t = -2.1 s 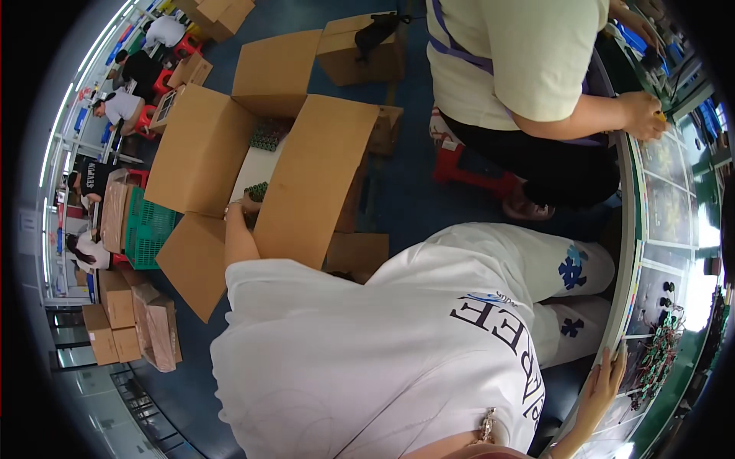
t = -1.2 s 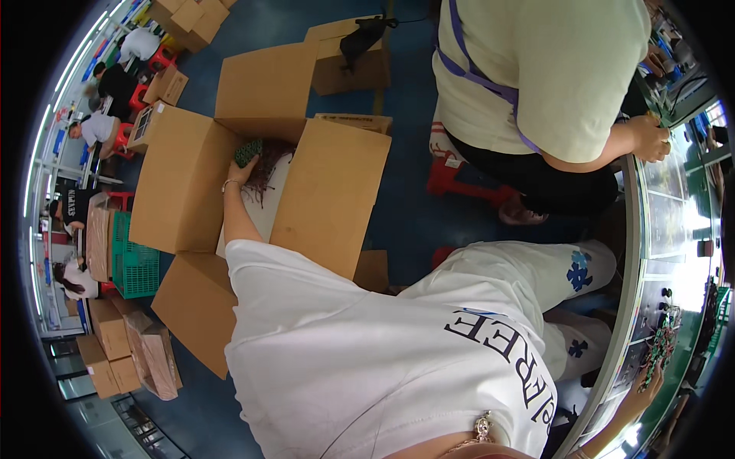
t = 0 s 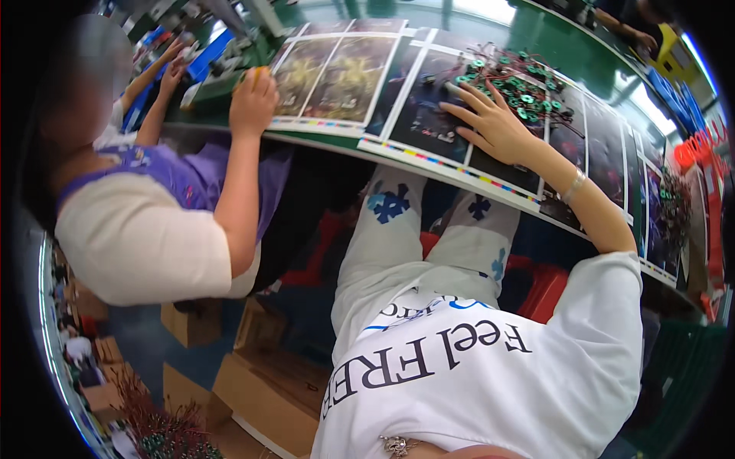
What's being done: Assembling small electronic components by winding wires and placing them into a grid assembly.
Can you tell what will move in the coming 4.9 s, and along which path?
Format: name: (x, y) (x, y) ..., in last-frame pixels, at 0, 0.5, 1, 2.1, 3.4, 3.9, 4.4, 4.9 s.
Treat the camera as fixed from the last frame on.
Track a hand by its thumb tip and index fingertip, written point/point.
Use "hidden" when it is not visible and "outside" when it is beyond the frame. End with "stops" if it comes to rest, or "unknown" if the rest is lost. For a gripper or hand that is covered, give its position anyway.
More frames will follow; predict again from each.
stack of green circuit board panels with red wires: (170, 436) (316, 70) (386, 48) (411, 36) stops
green panel of copper coil boards with red wires: hidden hidden hidden (392, 12) (432, 104) stops
left hand: outside (300, 56)/(291, 44) (382, 27)/(371, 15) (420, 50)/outside (451, 135)/(413, 94) (462, 127)/(401, 89) (453, 133)/(407, 89) (434, 112)/(408, 88)
right hand: (459, 131)/(445, 105) (452, 91)/(457, 78) (462, 89)/(462, 74) (449, 94)/(446, 81) (459, 78)/(455, 89) (449, 85)/(453, 83) (440, 92)/(444, 87) (441, 93)/(444, 86)

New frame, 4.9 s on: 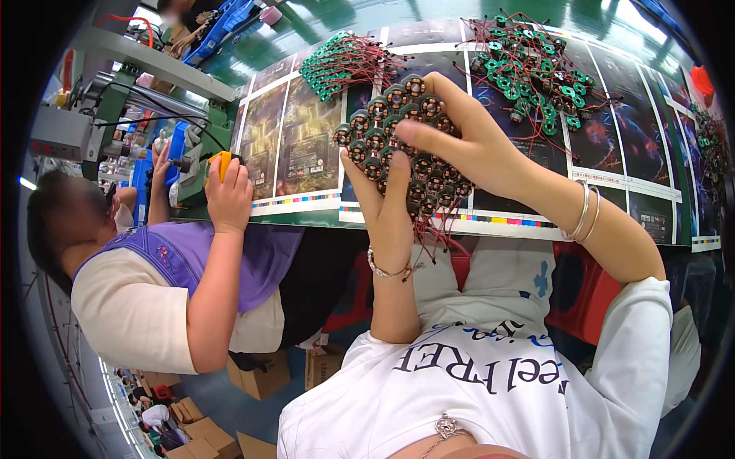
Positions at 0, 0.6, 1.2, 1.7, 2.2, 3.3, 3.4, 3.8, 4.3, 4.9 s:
green panel of copper coil boards with red wires: (402, 143) (397, 150) (405, 143) (401, 140) (402, 151) (415, 87) (418, 70) (439, 49) (454, 50) (456, 66)
left hand: (405, 153)/(365, 129) (403, 167)/(368, 150) (372, 153)/(380, 135) (364, 153)/(371, 133) (349, 161)/(364, 142) (455, 95)/(396, 63) (459, 83)/(401, 47) (473, 66)/(425, 29) (491, 78)/(435, 23) (490, 95)/(434, 38)
right hand: (399, 132)/(404, 113) (402, 150)/(388, 125) (399, 145)/(396, 112) (397, 175)/(398, 110) (403, 198)/(389, 128) (424, 119)/(443, 72) (436, 100)/(453, 54) (456, 95)/(466, 46) (474, 39)/(468, 8) (416, 28)/(454, 35)

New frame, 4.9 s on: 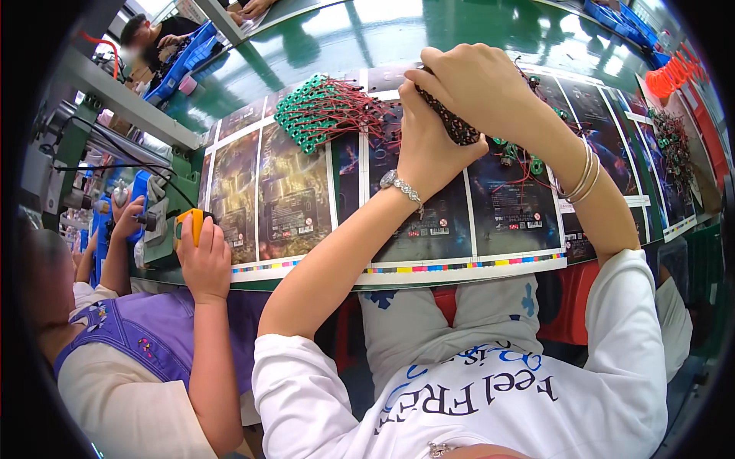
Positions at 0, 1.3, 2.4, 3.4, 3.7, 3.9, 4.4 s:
green panel of copper coil boards with red wires: (448, 112) (443, 113) (440, 114) (433, 117) (432, 108) stops
left hand: (478, 138)/(423, 82) (479, 139)/(420, 80) (462, 132)/(426, 75) (469, 129)/(396, 49) (461, 131)/(411, 70) (463, 127)/(418, 75) (457, 119)/(408, 62)
right hand: (414, 73)/(448, 81) (412, 82)/(424, 90) (415, 63)/(430, 76) (411, 83)/(440, 82) (415, 72)/(429, 77) (413, 72)/(425, 82) (426, 60)/(441, 57)

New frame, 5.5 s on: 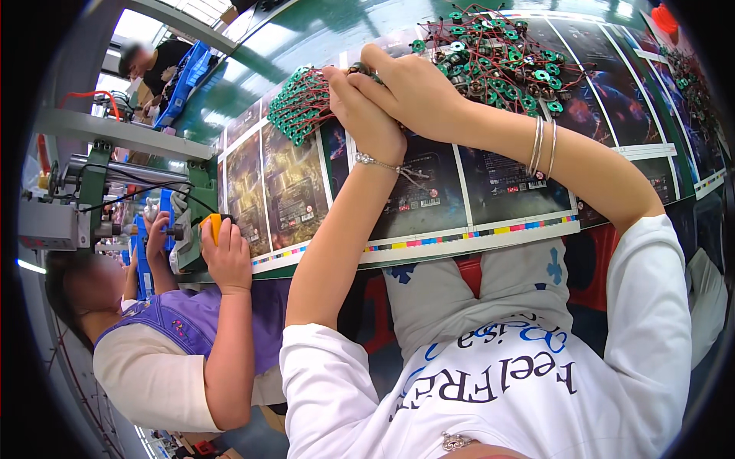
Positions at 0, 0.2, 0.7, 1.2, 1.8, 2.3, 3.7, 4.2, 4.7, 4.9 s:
green panel of copper coil boards with red wires: (363, 73) (371, 70) (393, 87) (401, 73) (410, 110) hidden hidden hidden hidden hidden
green panel of copper coil boards with red wires: hidden hidden hidden hidden hidden (293, 87) (351, 57) (364, 61) (378, 68) (377, 64)
left hand: (329, 71)/(365, 76) (332, 66)/(369, 76) (333, 62)/(368, 70) (353, 54)/(383, 62) (291, 93)/(258, 73) (314, 111)/(257, 73) (358, 56)/(337, 46) (392, 71)/(356, 51) (388, 72)/(364, 56) (401, 69)/(363, 50)
right hand: (359, 80)/(383, 80) (359, 78)/(381, 79) (365, 64)/(366, 81) (370, 52)/(375, 60) (391, 66)/(407, 50) (404, 83)/(392, 63) (374, 33)/(381, 50) (381, 15)/(385, 51) (397, 17)/(378, 49) (392, 14)/(386, 42)

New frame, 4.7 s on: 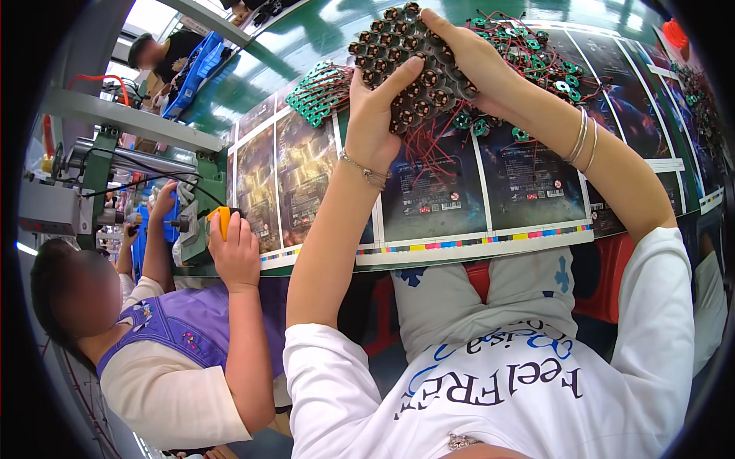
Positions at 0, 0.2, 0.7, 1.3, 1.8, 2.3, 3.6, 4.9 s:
green panel of copper coil boards with red wires: (408, 65) (406, 61) (400, 57) (394, 58) (386, 56) (401, 60) (394, 67) (375, 86)
left hand: (420, 70)/(393, 52) (432, 68)/(393, 46) (412, 61)/(382, 42) (361, 46)/(363, 44) (351, 49)/(358, 42) (345, 39)/(384, 52) (330, 44)/(371, 51) (312, 80)/(338, 71)
right hand: (428, 16)/(408, 46) (425, 13)/(415, 40) (401, 28)/(403, 33) (387, 44)/(390, 30) (382, 77)/(382, 29) (384, 70)/(384, 31) (384, 75)/(380, 42) (377, 130)/(386, 43)

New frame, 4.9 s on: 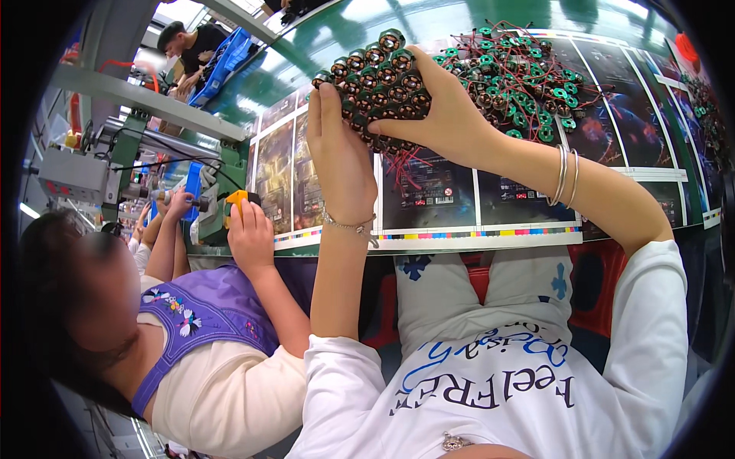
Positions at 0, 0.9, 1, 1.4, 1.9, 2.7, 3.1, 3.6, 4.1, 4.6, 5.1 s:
green panel of copper coil boards with red wires: (377, 92) (373, 109) (372, 109) (373, 111) (359, 114) (368, 114) (399, 97) (433, 80) stops
left hand: (322, 86)/(345, 78) (327, 122)/(337, 101) (324, 125)/(335, 104) (326, 122)/(335, 99) (398, 115)/(339, 82) (424, 119)/(351, 88) (463, 92)/(393, 39) (462, 97)/(405, 40) (458, 108)/(402, 51) stops
right hand: (379, 130)/(389, 54) (381, 146)/(386, 80) (380, 146)/(386, 80) (380, 149)/(379, 77) (388, 141)/(383, 104) (379, 123)/(387, 91) (409, 69)/(427, 50) (400, 35)/(417, 38) (403, 34)/(399, 62) (400, 58)/(426, 61) (409, 43)/(418, 51)

